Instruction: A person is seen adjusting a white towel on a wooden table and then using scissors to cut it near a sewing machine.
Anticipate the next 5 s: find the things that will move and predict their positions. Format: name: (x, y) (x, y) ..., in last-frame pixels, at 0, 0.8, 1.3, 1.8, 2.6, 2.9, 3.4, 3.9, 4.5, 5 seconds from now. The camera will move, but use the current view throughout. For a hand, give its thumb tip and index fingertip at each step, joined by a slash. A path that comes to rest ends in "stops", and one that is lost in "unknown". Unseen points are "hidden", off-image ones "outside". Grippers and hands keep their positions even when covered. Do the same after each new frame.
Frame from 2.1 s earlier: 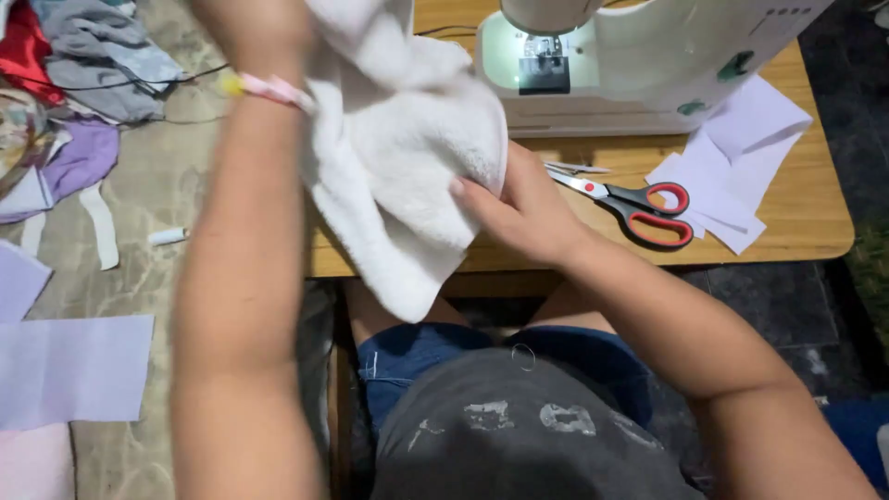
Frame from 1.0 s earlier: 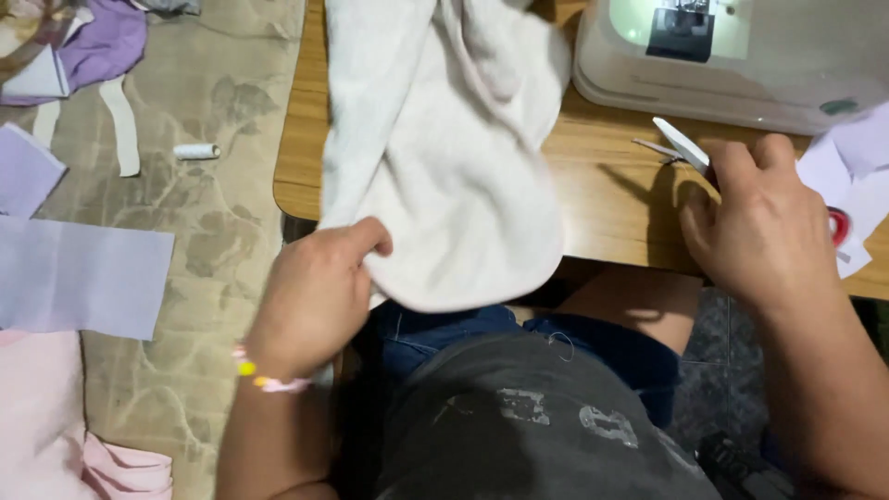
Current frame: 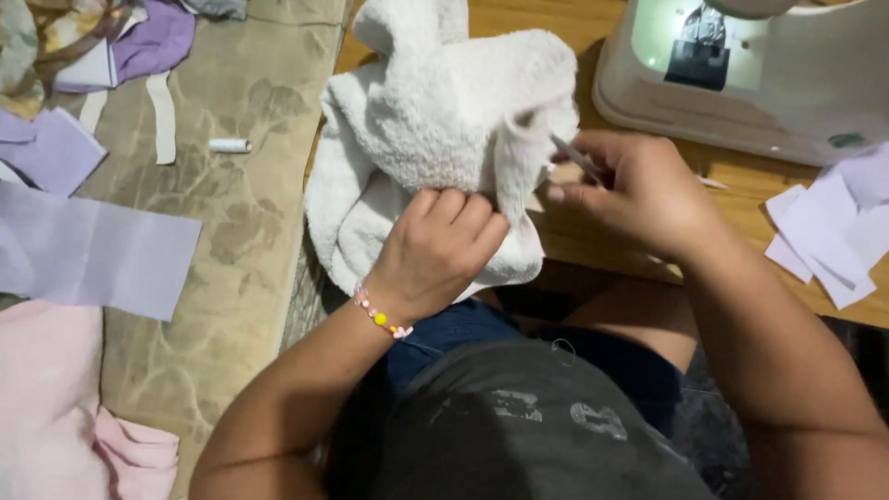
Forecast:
white towel: (438, 146) (456, 154) (456, 152) (453, 153) (448, 155) (448, 152) stops
red and black scissors: (594, 171) (709, 224) (706, 221) (702, 220) (697, 216) (695, 215) (695, 220) (696, 216) (698, 214) (711, 191)
left hand: (482, 210)/(479, 237) (468, 238)/(464, 237) (468, 238)/(467, 234) (467, 239)/(470, 235) (476, 239)/(473, 233) (473, 238)/(472, 233) (474, 240)/(472, 237) (472, 239)/(473, 234) (476, 237)/(474, 229) (499, 264)/(482, 235)
right hand: (576, 194)/(568, 157) (693, 207)/(697, 201) (692, 210)/(691, 198) (679, 203)/(684, 188) (679, 206)/(682, 182) (677, 204)/(680, 180) (668, 204)/(678, 179) (672, 200)/(681, 184) (679, 203)/(681, 184) (704, 196)/(700, 178)

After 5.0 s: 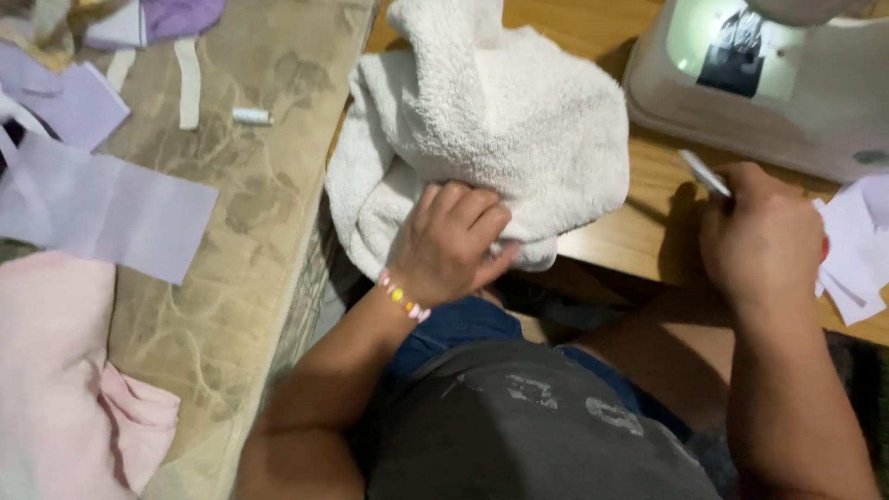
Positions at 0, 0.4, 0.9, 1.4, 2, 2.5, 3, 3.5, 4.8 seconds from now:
white towel: (479, 136) (486, 142) (527, 61) (535, 103) (548, 133) (565, 135) (527, 134) (575, 186) (563, 187)
red and black scissors: (729, 194) (623, 157) (706, 195) (701, 232) (718, 207) (686, 182) (650, 153) (777, 172) (745, 159)
left hand: (515, 251)/(499, 221) (461, 56)/(429, 19) (443, 126)/(439, 87) (465, 87)/(431, 35) (516, 269)/(533, 268) (528, 42)/(527, 46) unknown
right hand: (720, 201)/(717, 184) (590, 173)/(604, 156) (704, 170)/(681, 161) (681, 243)/(661, 186) (712, 223)/(683, 178) unknown

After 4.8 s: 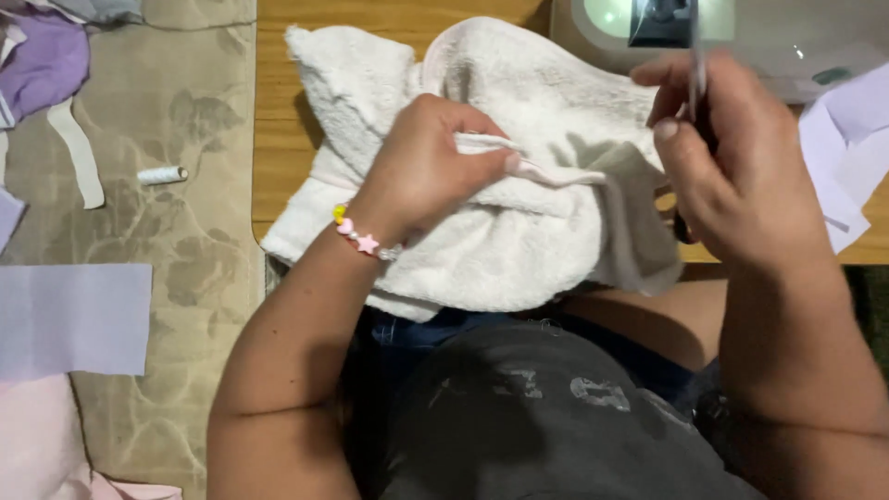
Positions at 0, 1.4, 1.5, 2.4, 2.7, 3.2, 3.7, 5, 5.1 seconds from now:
white towel: (507, 187) (449, 181) (449, 180) (447, 186) (442, 186) (445, 192) (448, 189) (461, 197) (470, 198)
red and black scissors: (697, 118) (621, 115) (638, 141) (559, 164) (569, 169) (560, 167) (564, 169) (609, 169) (606, 172)
left hand: (525, 161)/(521, 159) (473, 154)/(475, 158) (473, 157)/(475, 154) (469, 173)/(466, 157) (464, 171)/(468, 155) (472, 174)/(469, 161) (470, 172)/(466, 162) (400, 139)/(408, 144) (436, 166)/(435, 152)
right hand: (664, 128)/(636, 86) (644, 223)/(592, 160) (643, 223)/(622, 170) (633, 209)/(632, 184) (634, 215)/(638, 189) (611, 215)/(625, 184) (616, 211)/(639, 190) (627, 225)/(662, 189) (648, 215)/(657, 187)

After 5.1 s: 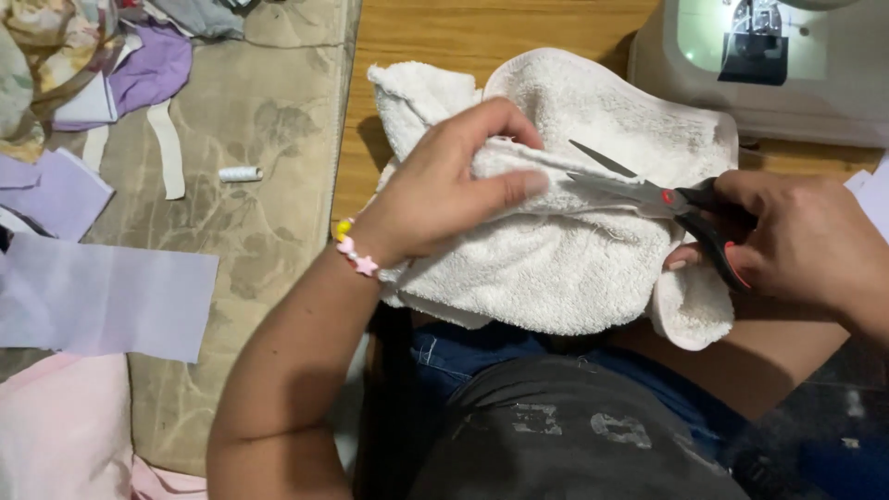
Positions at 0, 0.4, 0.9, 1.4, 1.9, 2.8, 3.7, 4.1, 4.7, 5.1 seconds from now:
white towel: (563, 206) (568, 210) (567, 207) (564, 210) (563, 210) (557, 206) (570, 207) (582, 210) stops
red and black scissors: (671, 200) (661, 203) (656, 204) (644, 198) (644, 201) (641, 193) (670, 204) (668, 207) (656, 204) (661, 205)
left hand: (532, 173)/(533, 160) (575, 185)/(572, 173) (576, 184)/(586, 170) (581, 182)/(578, 174) (579, 186)/(580, 169) (565, 184)/(572, 177) (558, 198)/(553, 175) (575, 187)/(577, 187) (583, 191)/(582, 186) (576, 196)/(580, 187)
right hand: (713, 245)/(724, 218) (717, 252)/(733, 232) (707, 251)/(720, 227) (689, 248)/(713, 219) (668, 255)/(721, 233) (705, 239)/(725, 223) (678, 264)/(725, 239) (683, 262)/(739, 241) (665, 276)/(712, 222) (670, 263)/(721, 233)

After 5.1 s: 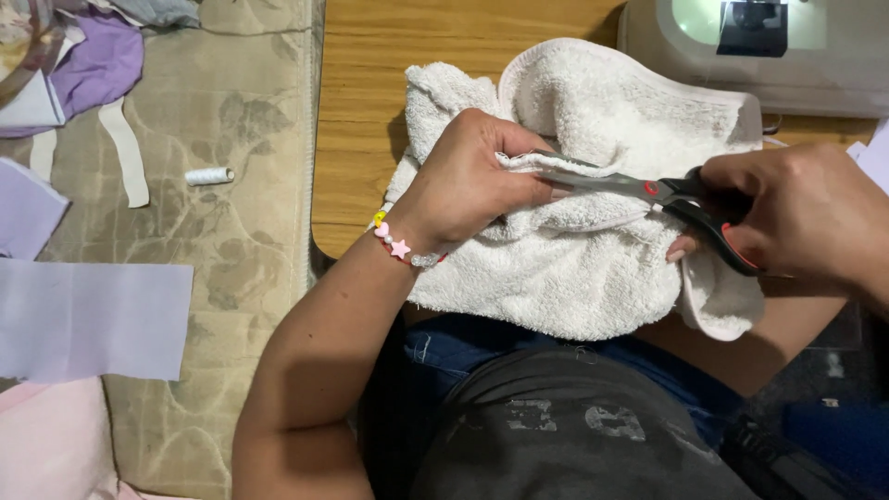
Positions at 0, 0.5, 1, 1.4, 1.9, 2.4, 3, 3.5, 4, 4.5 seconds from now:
white towel: (581, 203) (574, 206) (570, 205) (580, 208) (587, 206) (586, 208) (584, 207) (566, 210) (577, 219) (580, 223)
red and black scissors: (657, 190) (643, 183) (667, 181) (667, 181) (654, 179) (652, 182) (642, 177) (666, 176) (669, 173) (659, 173)
left hand: (575, 190)/(579, 179) (581, 198)/(580, 177) (492, 135)/(480, 149) (563, 179)/(548, 165) (564, 172)/(554, 173) (558, 174)/(539, 172) (564, 179)/(547, 160) (496, 141)/(484, 146) (541, 184)/(513, 157) (538, 164)/(534, 160)
right hand: (669, 251)/(719, 217) (696, 228)/(730, 204) (682, 241)/(748, 216) (697, 234)/(712, 192) (675, 241)/(728, 197) (676, 243)/(746, 209) (659, 249)/(728, 192) (679, 244)/(738, 200) (674, 241)/(725, 200) (669, 243)/(739, 201)

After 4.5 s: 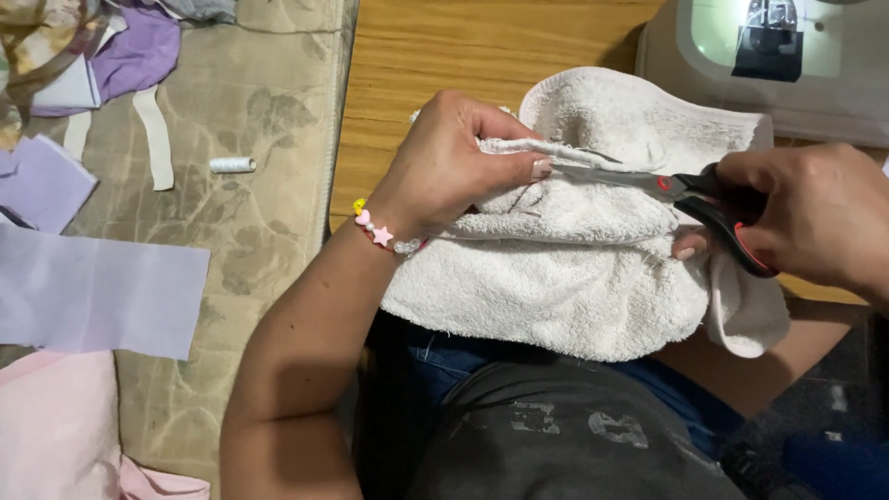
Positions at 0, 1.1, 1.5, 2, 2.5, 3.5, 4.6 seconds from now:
white towel: (590, 225) (591, 228) (588, 227) (587, 229) (581, 230) (594, 250) (601, 243)
red and black scissors: (670, 186) (650, 184) (646, 182) (634, 175) (663, 177) (687, 186) (677, 190)
left hand: (553, 166)/(549, 162) (560, 171)/(533, 187) (568, 175)/(528, 187) (571, 173)/(553, 174) (497, 141)/(491, 136) (492, 116)/(496, 111) (571, 158)/(547, 139)
right hand: (676, 254)/(747, 217) (692, 236)/(742, 208) (710, 230)/(729, 203) (651, 253)/(717, 193) (685, 232)/(741, 205) (744, 240)/(738, 200) (707, 242)/(730, 213)

